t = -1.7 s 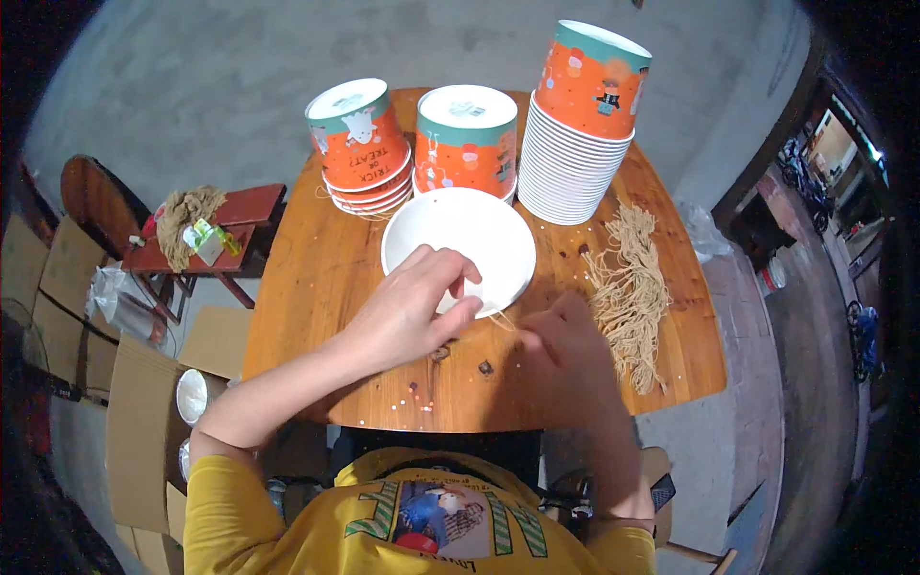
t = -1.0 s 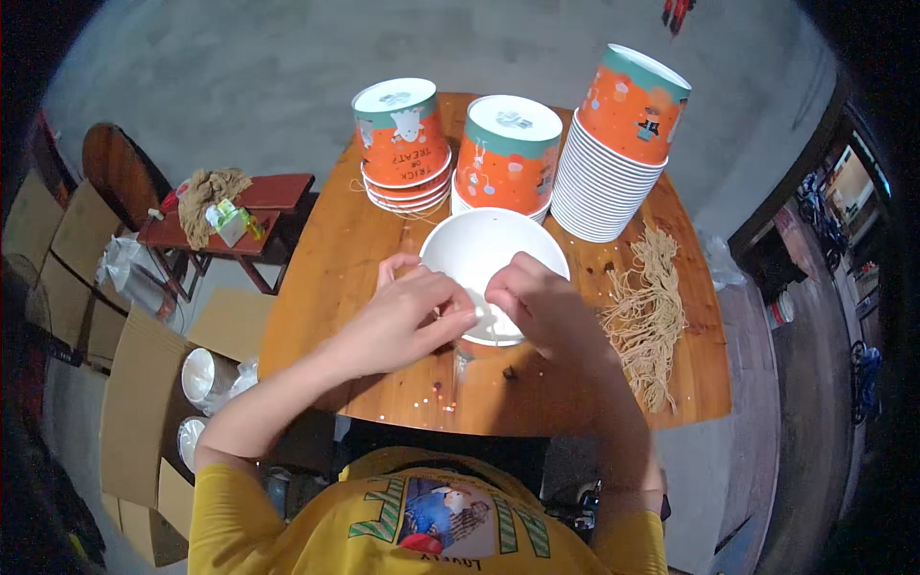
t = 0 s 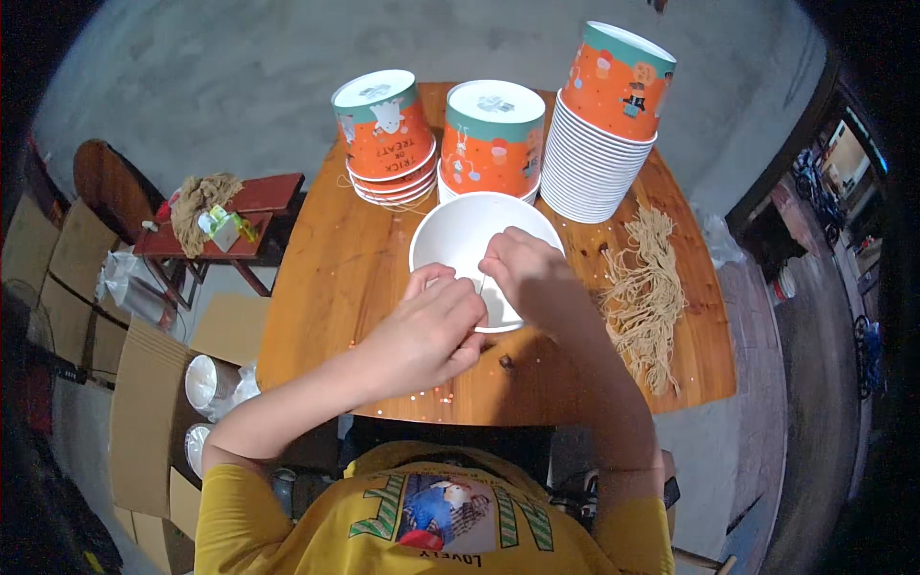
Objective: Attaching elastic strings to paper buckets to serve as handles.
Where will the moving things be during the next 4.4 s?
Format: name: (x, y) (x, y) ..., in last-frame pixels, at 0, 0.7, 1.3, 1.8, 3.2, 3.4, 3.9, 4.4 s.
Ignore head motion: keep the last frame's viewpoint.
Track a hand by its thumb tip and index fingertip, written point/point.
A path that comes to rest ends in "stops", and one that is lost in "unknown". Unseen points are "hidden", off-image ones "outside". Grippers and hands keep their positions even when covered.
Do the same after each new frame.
orange Halloween paper bucket: (484, 259) (463, 310) (441, 264) stops
tan elastic string: (483, 283) (479, 261) (505, 248) (529, 248) (525, 268) stops
left hand: (474, 340)/(474, 326) (383, 297)/(390, 292) (418, 249)/(423, 220) (506, 304)/(501, 309) (477, 300)/(474, 293) (475, 299)/(471, 291) (471, 295)/(476, 285) (464, 296)/(481, 283)
right hand: (488, 263)/(498, 260) (537, 235)/(528, 244) (591, 232)/(570, 225) (565, 249)/(553, 235) (513, 327)/(523, 322) (510, 324)/(522, 320) (499, 322)/(513, 316) (505, 316)/(514, 311)

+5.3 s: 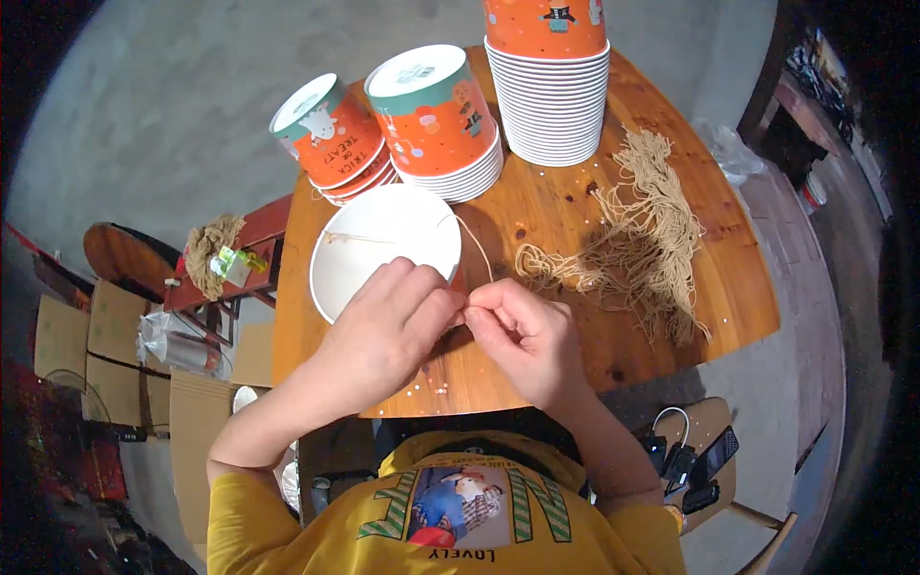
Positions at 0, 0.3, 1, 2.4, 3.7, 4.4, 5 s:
tan elastic string: (476, 241) (474, 240) (481, 236) (476, 230) (466, 242) (496, 233) (497, 250)
left hand: (449, 330)/(450, 308) (438, 332)/(444, 315) (432, 307)/(429, 284) (441, 276)/(438, 281) (467, 243)/(466, 249) (494, 259)/(493, 264) (492, 260)/(496, 261)
right hand: (472, 318)/(477, 312) (475, 312)/(474, 318) (468, 305)/(479, 299) (457, 287)/(471, 283) (476, 252)/(473, 241) (498, 186)/(493, 188) (497, 273)/(513, 267)

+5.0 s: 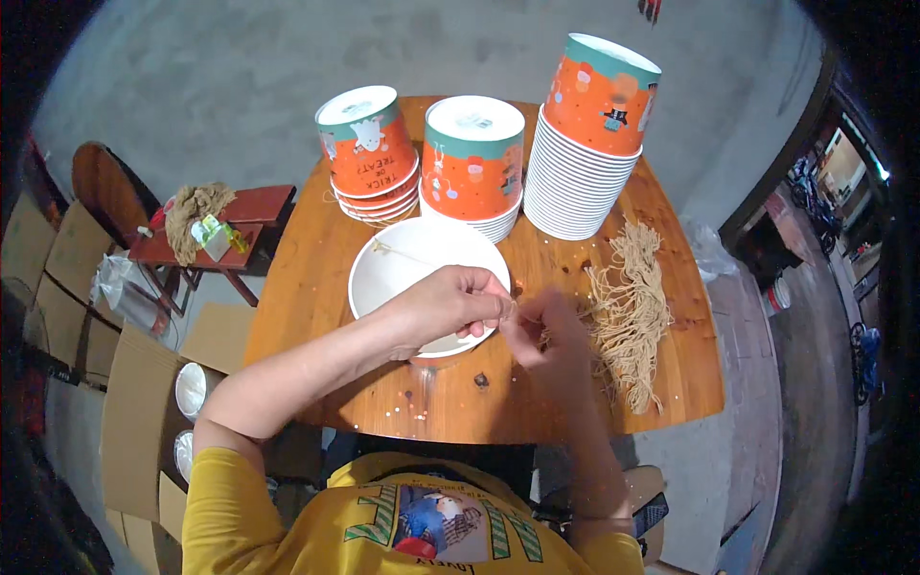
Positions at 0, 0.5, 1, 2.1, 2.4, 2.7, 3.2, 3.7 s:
left hand: (505, 311)/(507, 312) (500, 307)/(506, 298) (495, 322)/(502, 295) (491, 316)/(482, 310) (492, 317)/(486, 310) (491, 316)/(484, 310) (492, 320)/(489, 310) (504, 317)/(505, 293)

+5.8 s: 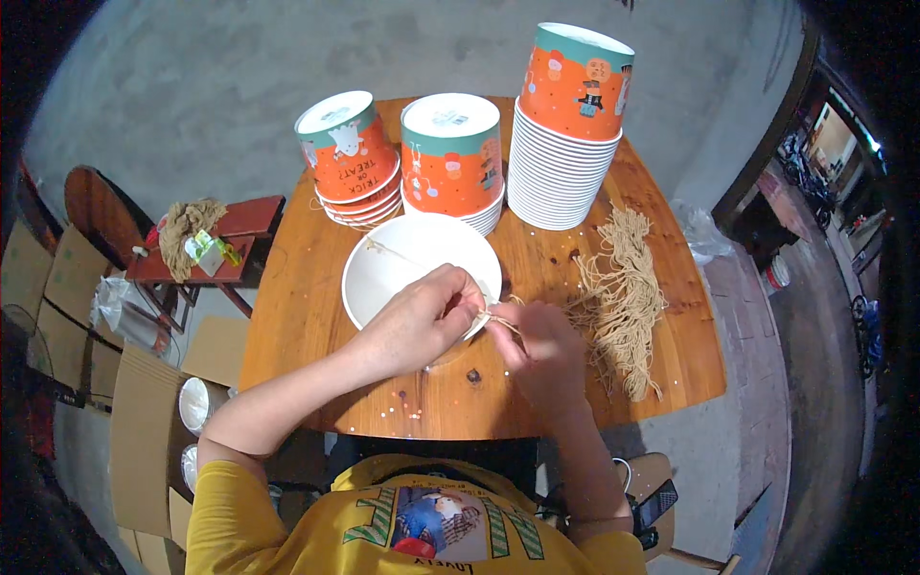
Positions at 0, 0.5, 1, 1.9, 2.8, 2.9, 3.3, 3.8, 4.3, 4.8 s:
orange Halloween paper bucket: (421, 282) (423, 276) (460, 292) (447, 279) (298, 89) (329, 107) (346, 142) stops
tan elastic string: (487, 310) (495, 289) (443, 316) (449, 291) hidden hidden hidden hidden hidden hidden
orange Halloween paper bucket: (451, 155) (451, 155) (451, 155) (451, 155) (451, 155) (451, 155) (451, 155) (444, 150) (438, 112) (463, 86)
orange Halloween paper bucket: hidden hidden hidden hidden hidden hidden hidden hidden (437, 189) (415, 172)
orange Halloween paper bucket: hidden hidden hidden hidden hidden hidden hidden hidden (441, 198) (415, 180)
left hand: (473, 307)/(471, 308) (473, 320)/(459, 308) (426, 347)/(418, 339) (430, 350)/(423, 339) outside outside (230, 568)/(302, 568) (435, 467)/(451, 465) (438, 246)/(424, 211) (398, 161)/(402, 162)
right hand: (499, 323)/(502, 310) (530, 334)/(530, 324) (460, 294)/(461, 285) (473, 265)/(480, 265) (370, 118)/(364, 136) (384, 136)/(377, 151) (385, 198)/(391, 198) (469, 141)/(474, 129) (479, 108)/(486, 98) (527, 104)/(533, 89)

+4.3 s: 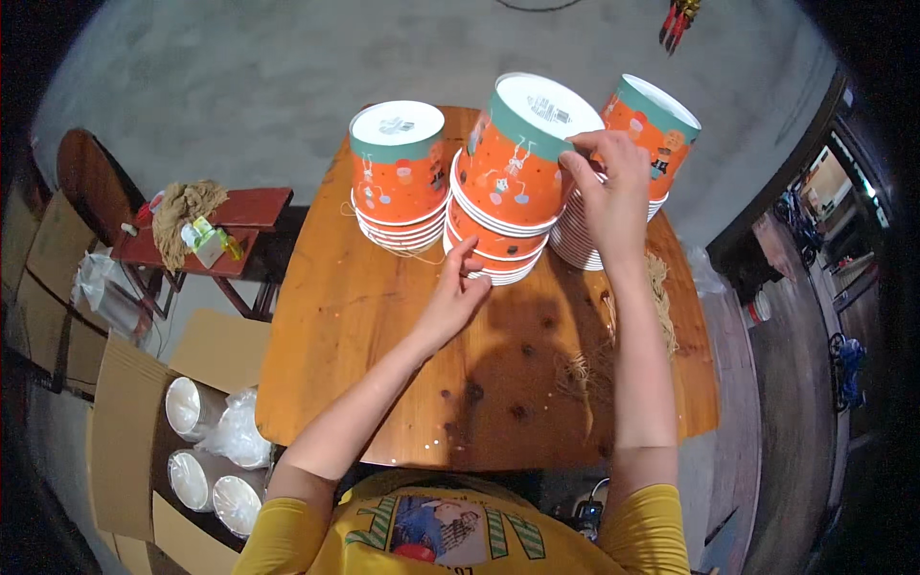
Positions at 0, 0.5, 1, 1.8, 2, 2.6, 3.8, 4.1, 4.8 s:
orange Halloween paper bucket: (523, 148) (562, 133) (613, 272) (609, 295) stops
orange Halloween paper bucket: (502, 224) (491, 207) (506, 267) (433, 297) (429, 275) stops
orange Halloween paper bucket: (500, 231) (483, 212) (376, 234) (357, 218) (328, 150) (481, 353) (487, 348) stops
tan elastic string: hidden hidden hidden hidden hidden hidden (573, 449) (544, 443) (545, 408)
left hand: (489, 278)/(474, 239) (480, 194)/(481, 195) (392, 262)/(401, 258) (315, 267)/(323, 251) (207, 274)/(196, 228) (452, 446)/(470, 420) (500, 499)/(509, 498) (461, 483)/(467, 474) (509, 431)/(512, 402)
right hand: (572, 159)/(580, 149) (633, 176)/(641, 164) (634, 339)/(632, 330) (609, 372)/(604, 352) (613, 382)/(611, 371) (553, 378)/(561, 372) (664, 356)/(655, 360) (625, 389)/(625, 393) (531, 437)/(532, 432)

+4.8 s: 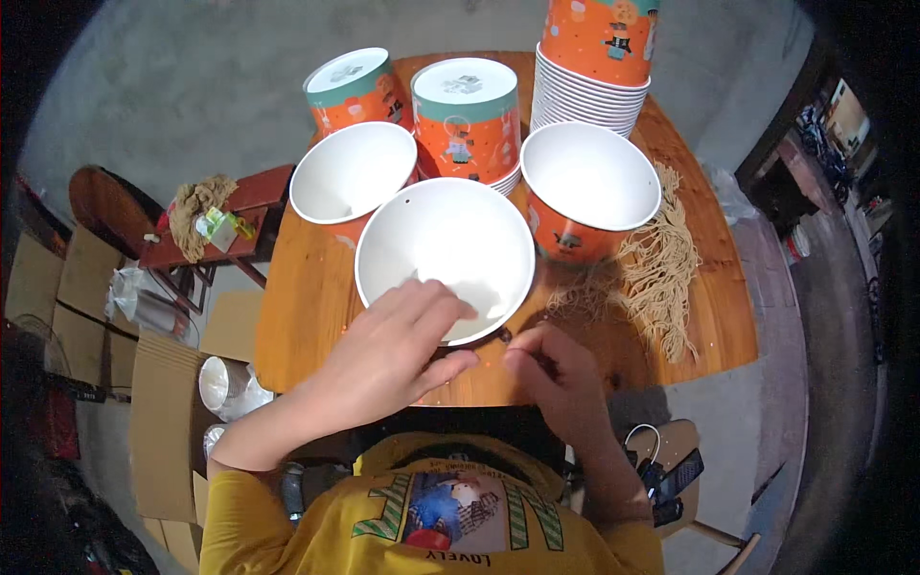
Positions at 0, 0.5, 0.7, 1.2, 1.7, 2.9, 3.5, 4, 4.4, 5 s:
orange Halloween paper bucket: (446, 260) (458, 255) (466, 260) (466, 259) (447, 279) stops
tan elastic string: (522, 325) (491, 334) (489, 339) (504, 340) (502, 300) (495, 327) (506, 321) (514, 335) (514, 337) (520, 344)
left hand: (470, 349)/(466, 312) (464, 352)/(468, 318) (490, 371)/(488, 330) (480, 350)/(480, 331) (425, 298)/(443, 283) (455, 326)/(464, 313) (470, 345)/(499, 295) (482, 357)/(512, 303) (482, 365)/(514, 307) (515, 330)/(514, 329)
right hand: (506, 361)/(511, 356) (509, 328)/(508, 320) (499, 338)/(508, 319) (508, 355)/(517, 344) (507, 316)/(512, 310) (501, 343)/(506, 337) (510, 341)/(522, 342) (522, 350)/(531, 356) (519, 353)/(526, 356) (526, 334)/(519, 327)

